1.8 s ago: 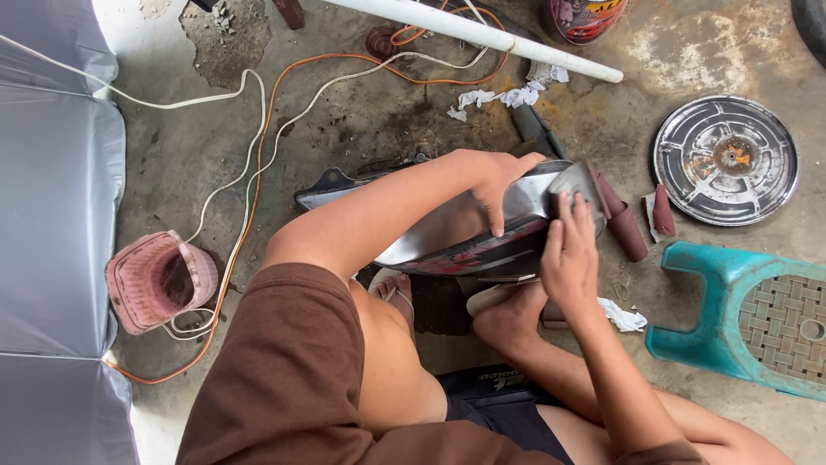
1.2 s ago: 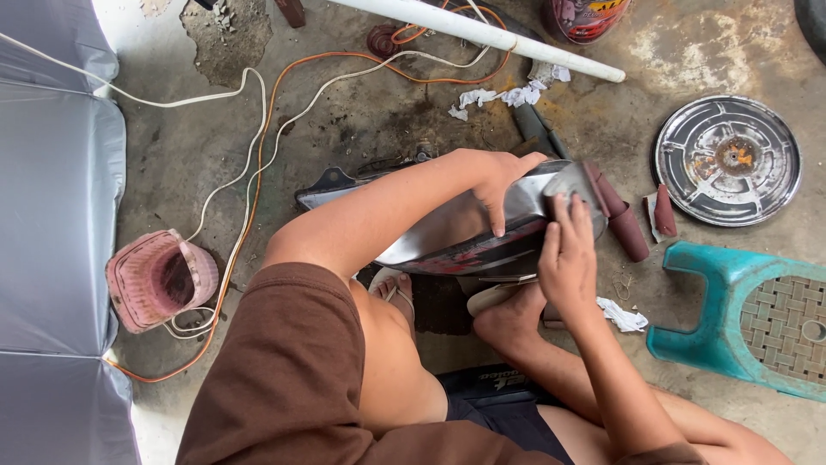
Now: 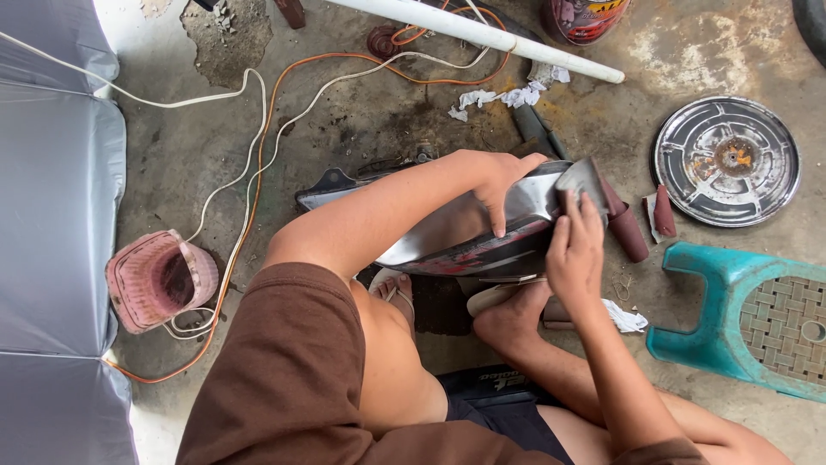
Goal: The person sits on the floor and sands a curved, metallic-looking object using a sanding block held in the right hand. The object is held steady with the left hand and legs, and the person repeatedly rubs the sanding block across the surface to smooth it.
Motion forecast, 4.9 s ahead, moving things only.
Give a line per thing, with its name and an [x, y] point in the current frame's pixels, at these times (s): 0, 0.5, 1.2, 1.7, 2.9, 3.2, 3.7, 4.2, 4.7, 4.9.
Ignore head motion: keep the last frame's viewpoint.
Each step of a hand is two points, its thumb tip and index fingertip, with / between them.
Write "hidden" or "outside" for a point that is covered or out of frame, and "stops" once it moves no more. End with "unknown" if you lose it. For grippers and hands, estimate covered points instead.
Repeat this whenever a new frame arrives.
curled sandpaper sheet: [581, 182] [580, 184] [601, 184] [575, 194] [566, 187] [575, 184] [595, 177] [566, 184] [586, 183] [593, 184]
right hand: [562, 221]/[567, 190] [569, 212]/[568, 187] [589, 207]/[580, 207] [563, 218]/[556, 231] [559, 222]/[557, 201] [569, 219]/[571, 191] [583, 211]/[580, 190] [557, 224]/[552, 197] [569, 219]/[574, 192] [580, 212]/[584, 193]

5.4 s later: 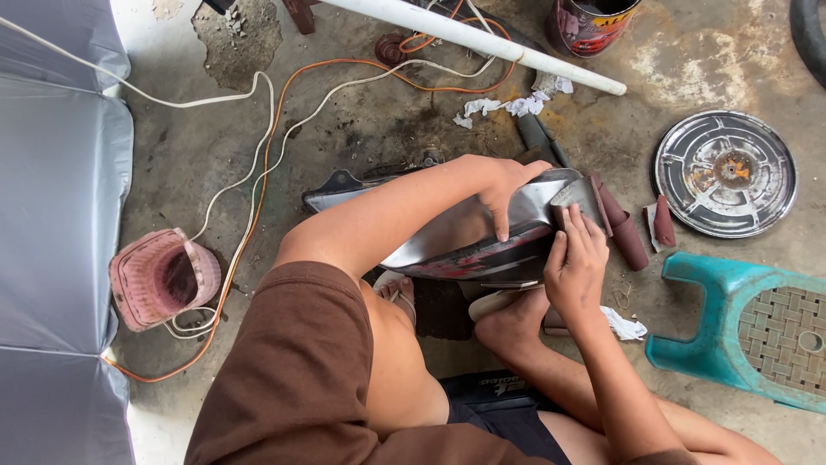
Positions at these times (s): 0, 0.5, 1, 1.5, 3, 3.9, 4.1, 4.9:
curled sandpaper sheet: [577, 198] [596, 194] [574, 198] [593, 198] [584, 193] [573, 197] [591, 197] [566, 199]
right hand: [558, 230]/[561, 206] [587, 222]/[593, 196] [564, 231]/[565, 205] [578, 224]/[585, 200] [574, 223]/[576, 198] [553, 229]/[554, 204] [572, 221]/[576, 198] [548, 231]/[543, 209]

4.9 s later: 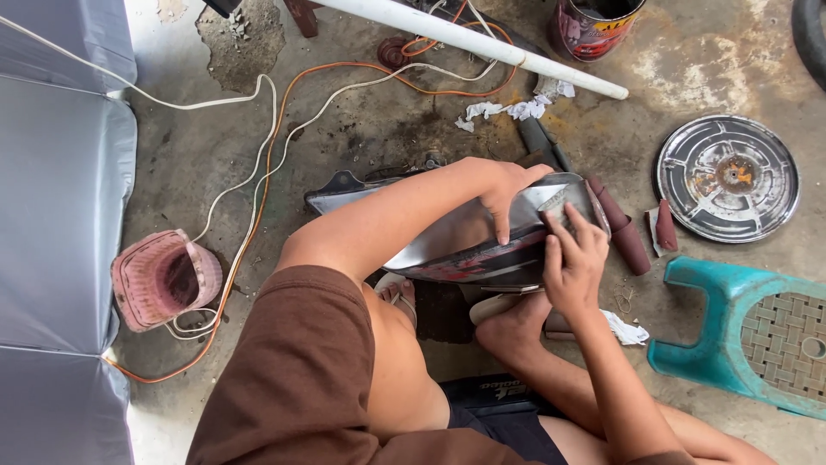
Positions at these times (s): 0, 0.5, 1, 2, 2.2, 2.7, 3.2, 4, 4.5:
curled sandpaper sheet: [568, 203] [591, 195] [564, 203] [570, 201] [597, 200] [587, 208] [578, 203] [589, 209] [580, 226]
right hand: [549, 235]/[544, 213] [580, 225]/[573, 205] [548, 237]/[542, 214] [561, 233]/[561, 211] [585, 223]/[588, 209] [567, 233]/[572, 214] [571, 231]/[569, 218] [575, 235]/[576, 220] [538, 268]/[555, 231]

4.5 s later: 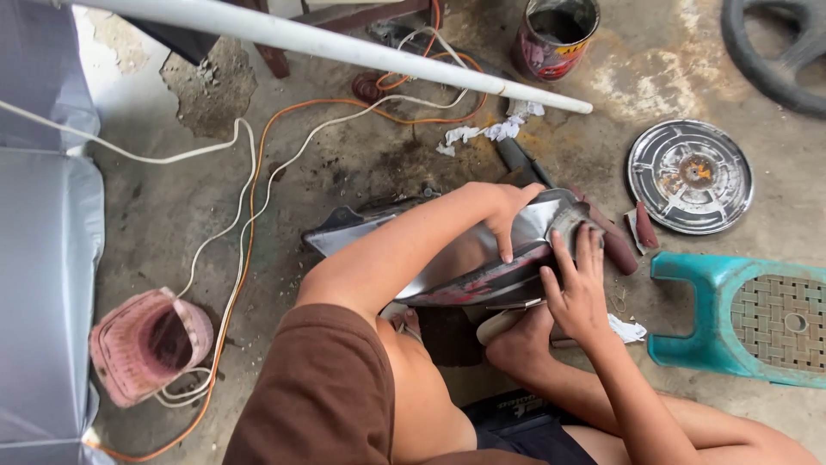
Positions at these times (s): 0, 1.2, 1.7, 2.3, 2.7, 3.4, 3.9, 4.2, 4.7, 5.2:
curled sandpaper sheet: [576, 225] [567, 227] [589, 210] [590, 208] [573, 217] [586, 216] [575, 227] [583, 222] [590, 213] [574, 221]
right hand: [542, 268]/[554, 232] [525, 281]/[544, 236] [549, 258]/[570, 217] [553, 250]/[569, 214] [533, 262]/[554, 222] [562, 246]/[568, 217] [533, 270]/[561, 232] [536, 267]/[566, 228] [557, 248]/[580, 219] [530, 269]/[561, 231]

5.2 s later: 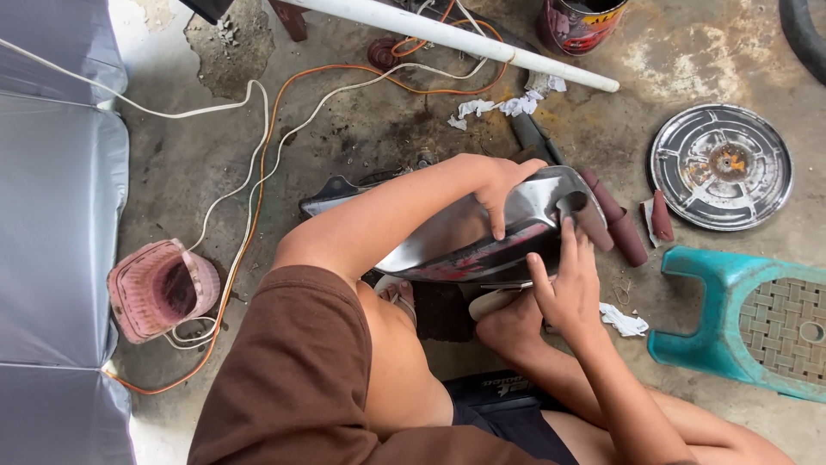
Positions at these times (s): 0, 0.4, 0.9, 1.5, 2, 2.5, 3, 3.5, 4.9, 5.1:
curled sandpaper sheet: [581, 211] [580, 205] [599, 207] [600, 214] [589, 198] [579, 207] [574, 204] [592, 192] [608, 181] [611, 180]
left hand: [496, 244]/[542, 164] [495, 243]/[540, 167] [499, 244]/[542, 167] [500, 246]/[545, 168] [499, 243]/[543, 166] [500, 242]/[544, 163] [499, 242]/[543, 164] [500, 241]/[546, 162] [518, 233]/[554, 149] [525, 230]/[557, 144]
right hand: [529, 258]/[566, 220] [543, 247]/[571, 214] [562, 243]/[579, 223] [584, 226]/[598, 225] [551, 249]/[571, 202] [560, 244]/[558, 210] [562, 240]/[558, 205] [581, 233]/[578, 201] [589, 196]/[591, 205] [593, 198]/[596, 197]

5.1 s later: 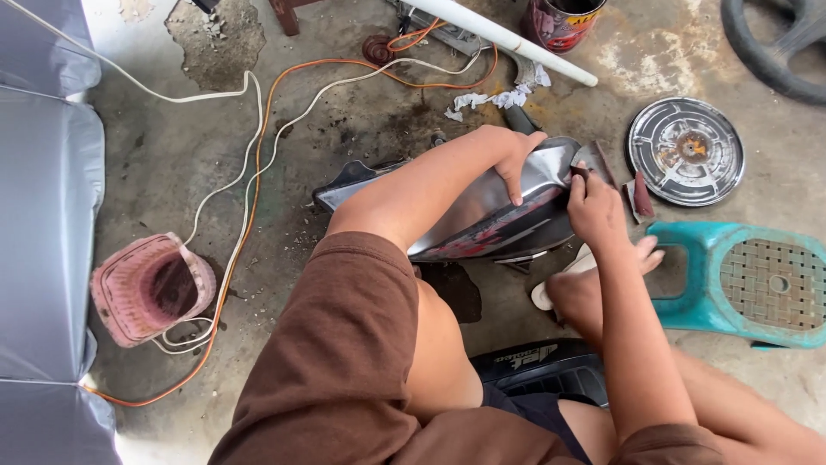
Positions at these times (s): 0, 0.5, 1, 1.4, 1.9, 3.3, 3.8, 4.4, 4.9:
left hand: [518, 210]/[540, 136] [519, 212]/[541, 138] [517, 212]/[538, 135] [517, 213]/[538, 137] [549, 212]/[547, 146] [538, 220]/[544, 151] [528, 224]/[536, 156] stops
right hand: [577, 179]/[576, 181] [579, 178]/[578, 173] [572, 179]/[575, 163] [572, 180]/[576, 163] [588, 197]/[586, 169] [579, 202]/[575, 180] [581, 198]/[570, 176] [584, 202]/[575, 179] [580, 203]/[575, 182]

